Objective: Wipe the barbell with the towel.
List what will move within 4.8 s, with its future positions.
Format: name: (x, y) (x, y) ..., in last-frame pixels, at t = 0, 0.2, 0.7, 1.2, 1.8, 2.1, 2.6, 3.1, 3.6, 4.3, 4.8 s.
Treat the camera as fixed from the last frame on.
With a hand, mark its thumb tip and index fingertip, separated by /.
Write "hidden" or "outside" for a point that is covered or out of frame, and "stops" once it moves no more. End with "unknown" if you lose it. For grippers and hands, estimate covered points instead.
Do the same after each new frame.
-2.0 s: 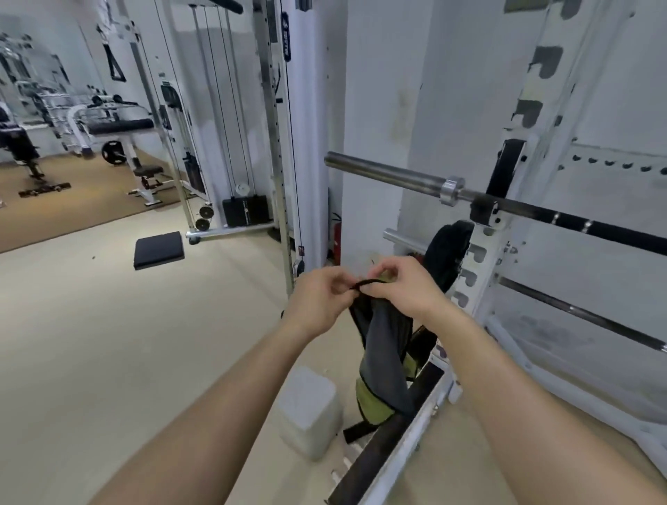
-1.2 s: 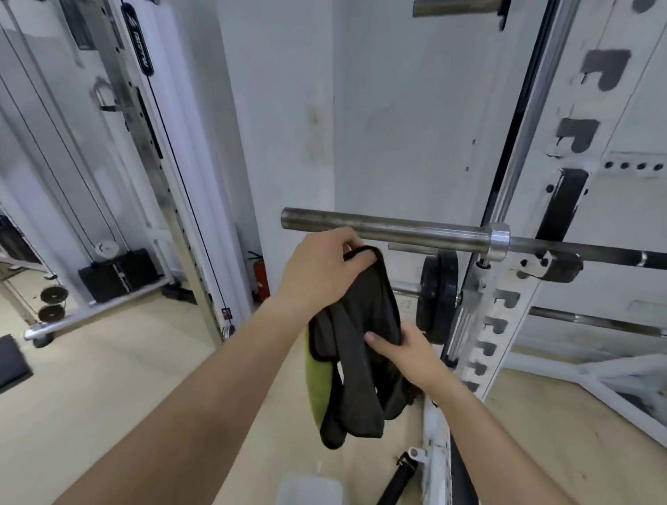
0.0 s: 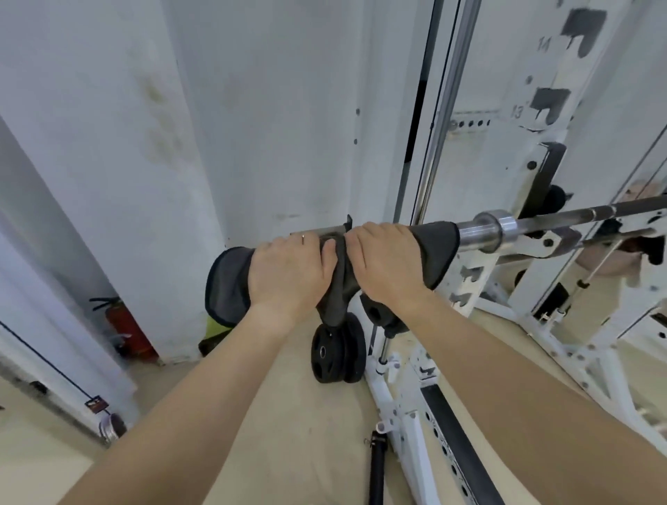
grey and green towel: (336, 273) (357, 276) (378, 272) (321, 281) (383, 266) (398, 266) (297, 291) (385, 265) (296, 287) (373, 271) (347, 275)
left hand: (325, 243)/(302, 262) (329, 234)/(310, 257) (355, 237)/(332, 257) (287, 237)/(275, 249) (358, 235)/(342, 257) (384, 216)/(369, 244) (269, 248)/(257, 264) (356, 236)/(350, 253) (265, 241)/(253, 267) (357, 242)/(341, 257) (414, 214)/(404, 238)
right hand: (354, 235)/(356, 245) (391, 231)/(396, 237) (415, 214)/(425, 235) (338, 246)/(353, 249) (412, 212)/(434, 235) (426, 223)/(435, 235) (306, 241)/(322, 262) (431, 221)/(441, 237) (313, 243)/(323, 260) (393, 212)/(403, 231) (446, 221)/(448, 233)

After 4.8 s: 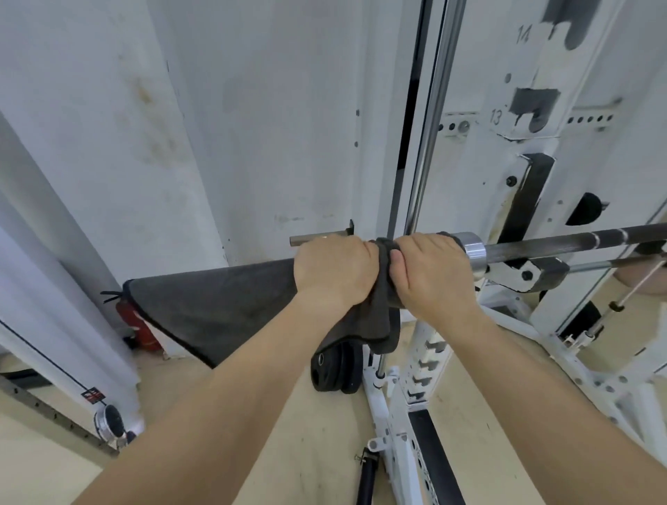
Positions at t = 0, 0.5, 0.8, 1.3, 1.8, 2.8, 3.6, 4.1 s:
grey and green towel: (279, 302) (314, 296) (363, 286) (339, 286) (337, 280) (343, 288) (349, 290) (349, 291)
left hand: (360, 236)/(349, 262) (400, 244)/(383, 255) (445, 231)/(432, 237) (422, 229)/(396, 260) (414, 232)/(394, 253) (424, 250)/(401, 269) (424, 246)/(403, 266) (420, 246)/(398, 264)
right hand: (398, 245)/(405, 258) (479, 256)/(464, 282) (547, 213)/(536, 204) (455, 230)/(449, 222) (451, 233)/(444, 229) (436, 222)/(440, 245) stops

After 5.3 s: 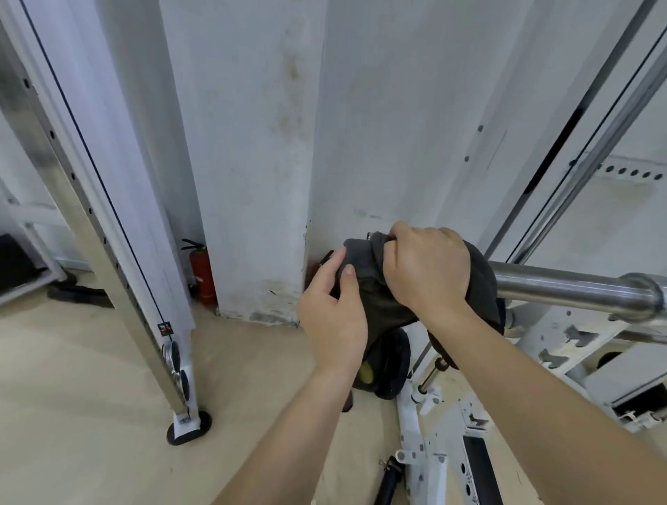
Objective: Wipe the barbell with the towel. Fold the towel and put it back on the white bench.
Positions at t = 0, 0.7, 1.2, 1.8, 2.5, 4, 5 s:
grey and green towel: (388, 300) (380, 304) (377, 312) (373, 310) (335, 316) outside outside
left hand: (347, 266)/(343, 244) (345, 271)/(345, 254) (342, 271)/(341, 255) (337, 271)/(347, 268) (328, 245)/(341, 239) outside outside
right hand: (402, 237)/(405, 257) (401, 235)/(402, 250) (402, 236)/(404, 255) (401, 238)/(403, 254) (381, 314)/(390, 303) outside outside

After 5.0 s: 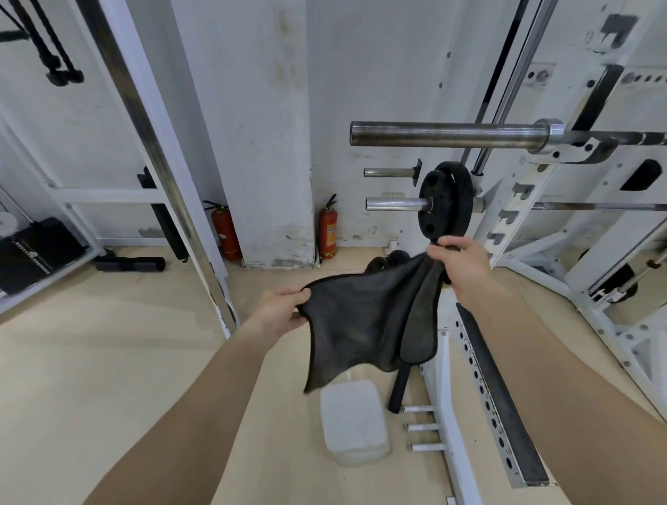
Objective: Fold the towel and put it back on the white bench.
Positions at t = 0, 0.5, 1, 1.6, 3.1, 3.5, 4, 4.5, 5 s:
grey and green towel: (370, 321) (347, 350) (371, 348) (402, 341) (390, 342) (387, 352) (382, 361) (351, 362) (347, 418)
left hand: (310, 294)/(311, 292) (355, 304)/(363, 289) (370, 298)/(370, 294) (355, 338)/(368, 345) (367, 296)/(361, 292) (379, 305)/(385, 283) (357, 342)/(352, 340) (341, 374)/(343, 372) (336, 422)/(336, 418)
right hand: (424, 247)/(435, 242) (379, 298)/(380, 271) (386, 306)/(373, 285) (417, 258)/(403, 248) (410, 299)/(413, 289) (393, 309)/(399, 279) (397, 324)/(391, 313) (374, 370)/(371, 362) (366, 417)/(362, 408)

